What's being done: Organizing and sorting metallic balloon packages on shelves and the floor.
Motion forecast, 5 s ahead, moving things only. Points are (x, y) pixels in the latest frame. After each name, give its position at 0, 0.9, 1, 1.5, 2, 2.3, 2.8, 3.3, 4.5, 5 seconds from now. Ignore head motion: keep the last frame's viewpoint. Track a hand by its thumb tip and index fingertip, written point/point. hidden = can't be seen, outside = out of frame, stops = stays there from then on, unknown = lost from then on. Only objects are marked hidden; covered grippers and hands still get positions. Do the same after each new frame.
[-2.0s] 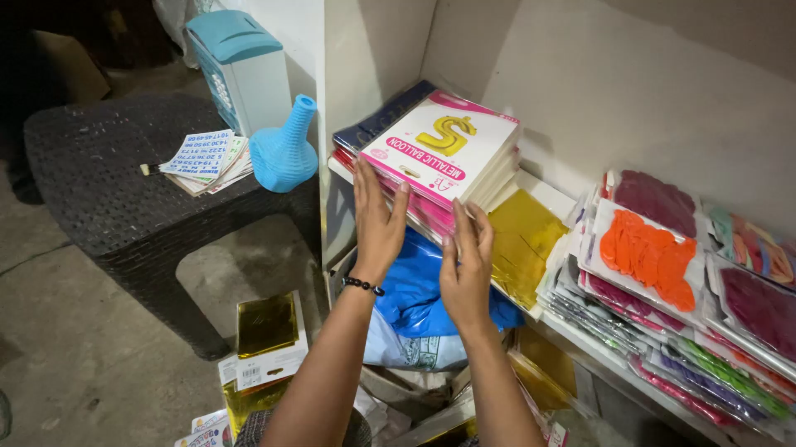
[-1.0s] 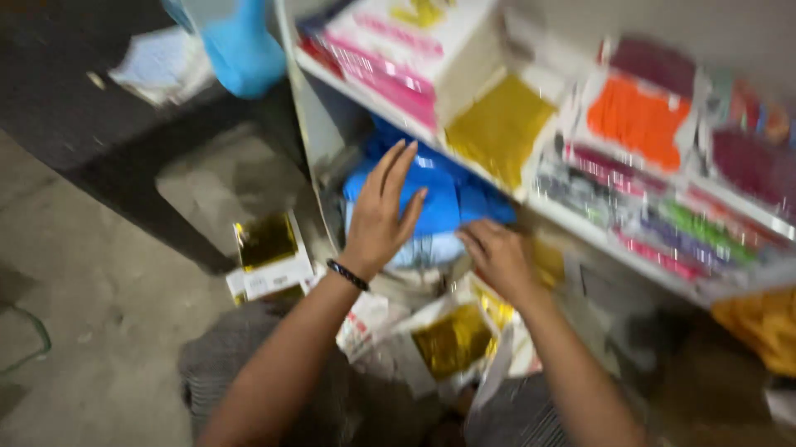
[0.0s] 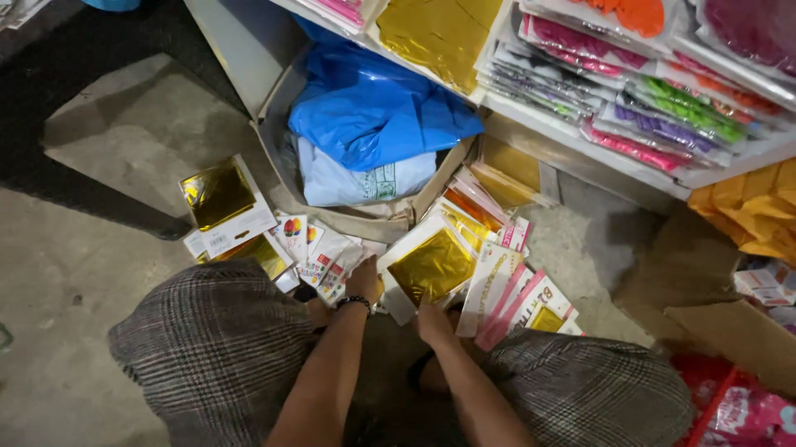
gold letter L metallic balloon package: (427, 269) (455, 283) (459, 288) (465, 254) (403, 197) (316, 65) outside outside outside outside
left hand: (382, 275)/(374, 260) (448, 300)/(436, 283) (453, 287)/(444, 278) (451, 304)/(453, 305) (390, 278)/(389, 271) (322, 201)/(320, 183) (225, 29)/outside outside outside outside
right hand: (419, 315)/(431, 289) (447, 267)/(445, 270) (461, 272)/(468, 271) (500, 256)/(498, 246) (485, 246)/(470, 218) (457, 162)/(445, 146) (387, 19)/outside outside outside (388, 7)/outside

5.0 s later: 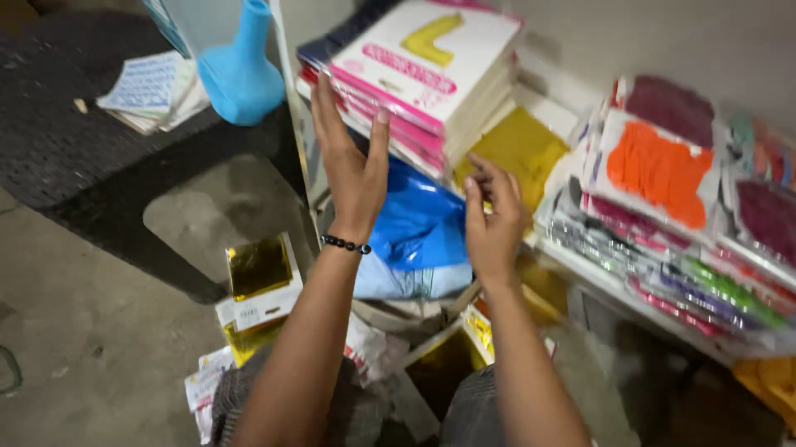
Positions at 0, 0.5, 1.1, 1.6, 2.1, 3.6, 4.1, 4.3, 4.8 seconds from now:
light orange balloon pack: hidden hidden hidden hidden hidden hidden (388, 343) (393, 356) (471, 275)
left hand: (386, 114)/(324, 76) (441, 243)/(435, 203) (473, 373)/(479, 357) (460, 435)/(454, 434) outside (330, 377)/(328, 373) (364, 324)/(361, 326) (385, 317)/(387, 312) (432, 264)/(433, 253)
right hand: (472, 180)/(476, 156) (525, 309)/(539, 313) (549, 412)/(540, 400) outside/(496, 431) outside/(488, 417) (423, 417)/(411, 391) (409, 368)/(396, 337) (422, 350)/(413, 323) (517, 271)/(511, 257)

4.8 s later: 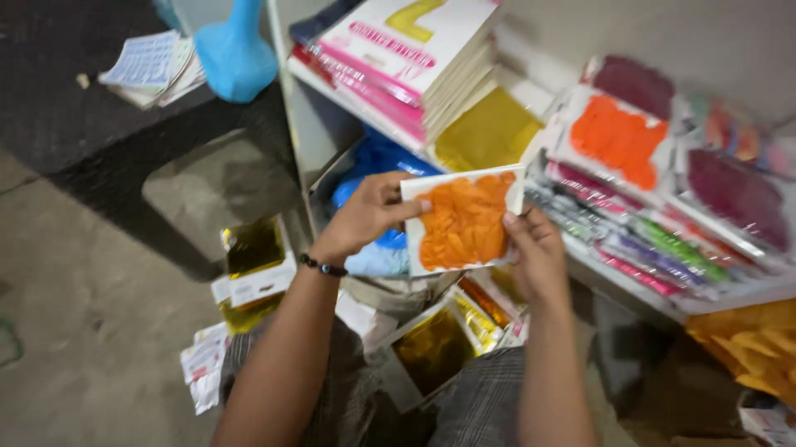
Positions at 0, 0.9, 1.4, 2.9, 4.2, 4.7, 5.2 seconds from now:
light orange balloon pack: (463, 221) (513, 165) (604, 154) (627, 98) (625, 106) (634, 105) (634, 105)
left hand: (427, 207)/(428, 200) (475, 175)/(461, 151) (564, 154)/(539, 105) (585, 106)/(591, 75) (604, 85)/(592, 90) (448, 169)/(447, 144) (216, 341)/(212, 332)
right hand: (505, 219)/(500, 208) (555, 220)/(565, 200) (636, 216)/(649, 195) (661, 146)/(640, 126) (659, 159)/(642, 137) (582, 264)/(593, 257) (401, 313)/(400, 317)

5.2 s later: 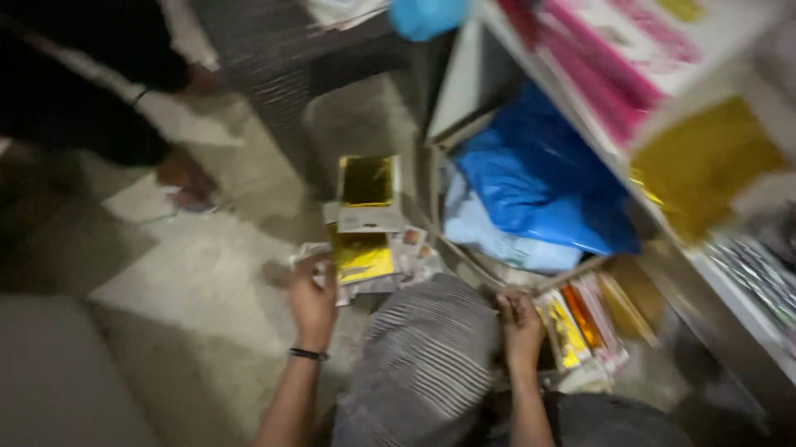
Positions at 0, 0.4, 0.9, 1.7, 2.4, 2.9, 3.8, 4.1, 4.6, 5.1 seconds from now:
light orange balloon pack: hidden (419, 277) (433, 275) (434, 271) (550, 253) outside outside outside outside outside
left hand: (329, 266)/(326, 256) (390, 319)/(389, 318) (414, 309)/(416, 285) (406, 297)/(414, 283) (543, 248)/(555, 214) (737, 222)/(733, 219) outside outside outside (651, 231)/(643, 178)
right hand: (505, 298)/(501, 301) (453, 272)/(457, 269) (450, 299)/(460, 290) (451, 284)/(454, 284) (573, 286)/(573, 276) outside outside outside outside (684, 340)/(690, 322)

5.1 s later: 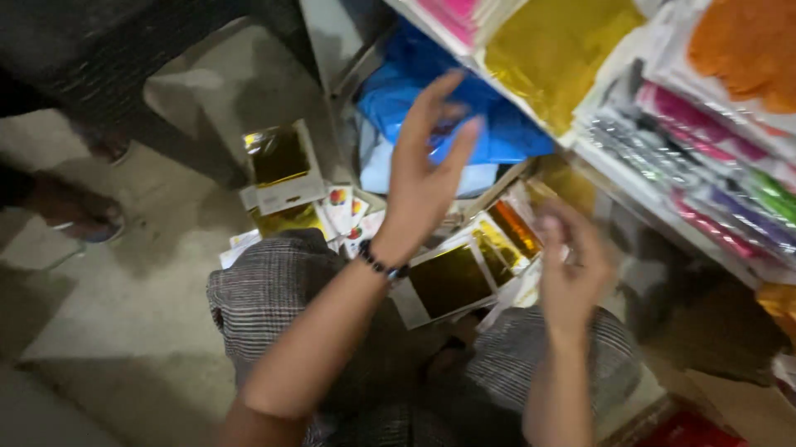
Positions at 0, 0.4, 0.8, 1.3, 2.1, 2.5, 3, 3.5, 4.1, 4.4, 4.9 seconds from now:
bright red-orange balloon pack: hidden (373, 239) (371, 248) (369, 250) (395, 261) (450, 254) (512, 225) outside outside outside outside
left hand: (480, 127)/(458, 76) (357, 226)/(350, 220) (355, 271)/(358, 263) (360, 274)/(343, 258) (380, 247)/(380, 239) (413, 241)/(411, 213) (455, 245)/(462, 229) (736, 156)/(732, 145) outside outside/(792, 138) outside
right hand: (551, 221)/(553, 204) (403, 248)/(399, 242) (401, 260)/(398, 251) (392, 266)/(396, 255) (408, 258)/(408, 249) (485, 250)/(474, 245) (551, 267)/(552, 237) outside outside outside outside

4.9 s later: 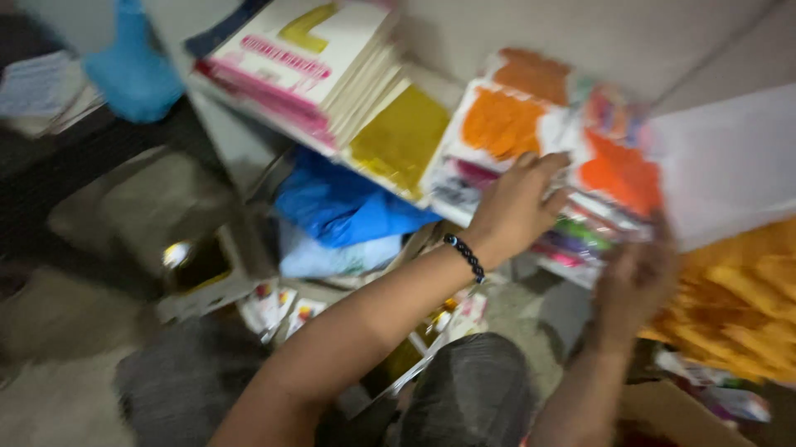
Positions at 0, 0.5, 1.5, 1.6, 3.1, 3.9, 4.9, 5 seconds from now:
bright red-orange balloon pack: hidden hidden (302, 321) (300, 317) (304, 317) (370, 268) (605, 142) (608, 132)
left hand: (561, 193)/(563, 164) (322, 267)/(322, 256) (297, 355)/(300, 353) (294, 351)/(297, 350) (285, 320)/(280, 313) (343, 286)/(339, 260) (570, 145)/(556, 100) (572, 142)/(568, 100)
right hand: (633, 233)/(656, 209) (412, 286)/(411, 296) (327, 352)/(311, 333) (325, 356)/(311, 334) (337, 295)/(336, 298) (444, 303)/(441, 289) (640, 206)/(648, 182) (643, 186)/(650, 165)

